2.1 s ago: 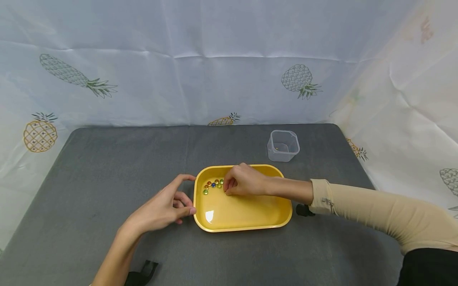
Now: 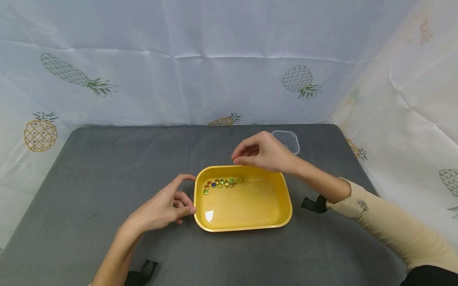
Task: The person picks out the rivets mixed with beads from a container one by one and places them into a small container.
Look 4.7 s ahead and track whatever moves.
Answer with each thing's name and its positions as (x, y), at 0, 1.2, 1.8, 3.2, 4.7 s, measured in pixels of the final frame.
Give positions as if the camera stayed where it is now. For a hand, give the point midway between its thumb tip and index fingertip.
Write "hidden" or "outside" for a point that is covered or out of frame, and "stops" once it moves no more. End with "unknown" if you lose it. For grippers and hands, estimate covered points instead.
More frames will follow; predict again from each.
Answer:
small metal rivet: (233, 161) (263, 136) (276, 130) (283, 135) hidden
right hand: (235, 164) (266, 137) (280, 130) (286, 136) (286, 138)

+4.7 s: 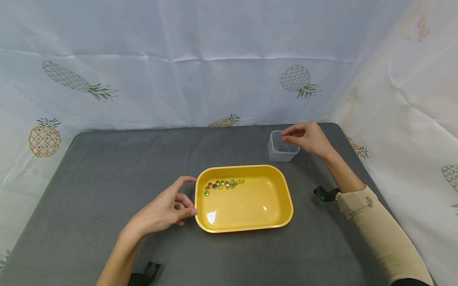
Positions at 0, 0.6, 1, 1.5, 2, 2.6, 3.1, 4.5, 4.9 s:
right hand: (285, 138) (281, 137) (273, 140) (261, 147) (245, 160) (231, 177) (226, 188) (231, 199) (231, 199)

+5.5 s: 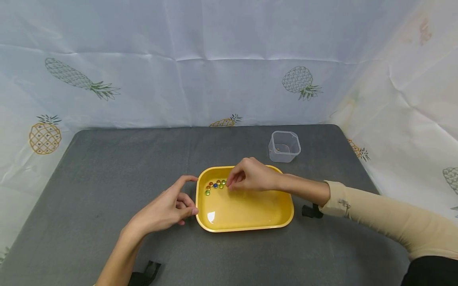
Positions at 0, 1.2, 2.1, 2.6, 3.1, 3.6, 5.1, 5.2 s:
small metal rivet: (228, 188) (239, 166) (263, 145) (274, 138) (279, 136) (282, 137) hidden hidden
right hand: (229, 190) (241, 169) (267, 146) (278, 139) (283, 137) stops

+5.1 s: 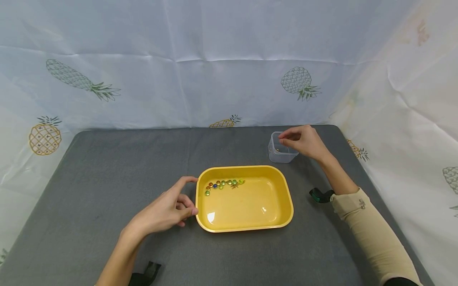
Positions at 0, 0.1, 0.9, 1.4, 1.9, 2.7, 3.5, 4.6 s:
right hand: (282, 140) (282, 140) (279, 139) (271, 142) (262, 150) (249, 164) (237, 178) (232, 192)

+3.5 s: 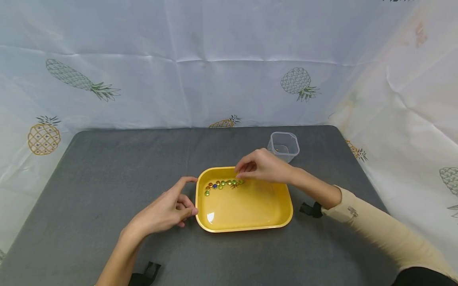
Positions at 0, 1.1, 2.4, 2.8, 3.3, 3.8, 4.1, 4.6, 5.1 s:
small metal rivet: hidden hidden (236, 194) (237, 193) (237, 187) (238, 177) (241, 171) (246, 158) (253, 151)
right hand: (237, 178) (232, 192) (237, 197) (239, 195) (239, 187) (240, 179) (242, 174) (248, 161) (255, 153)

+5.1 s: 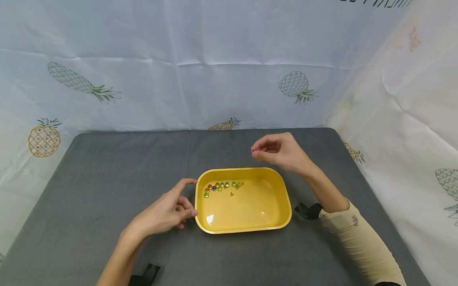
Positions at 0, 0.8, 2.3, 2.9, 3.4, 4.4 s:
small metal rivet: (252, 153) (262, 145) (280, 141) (282, 140) (282, 141) hidden
right hand: (254, 154) (265, 146) (281, 140) (283, 140) stops

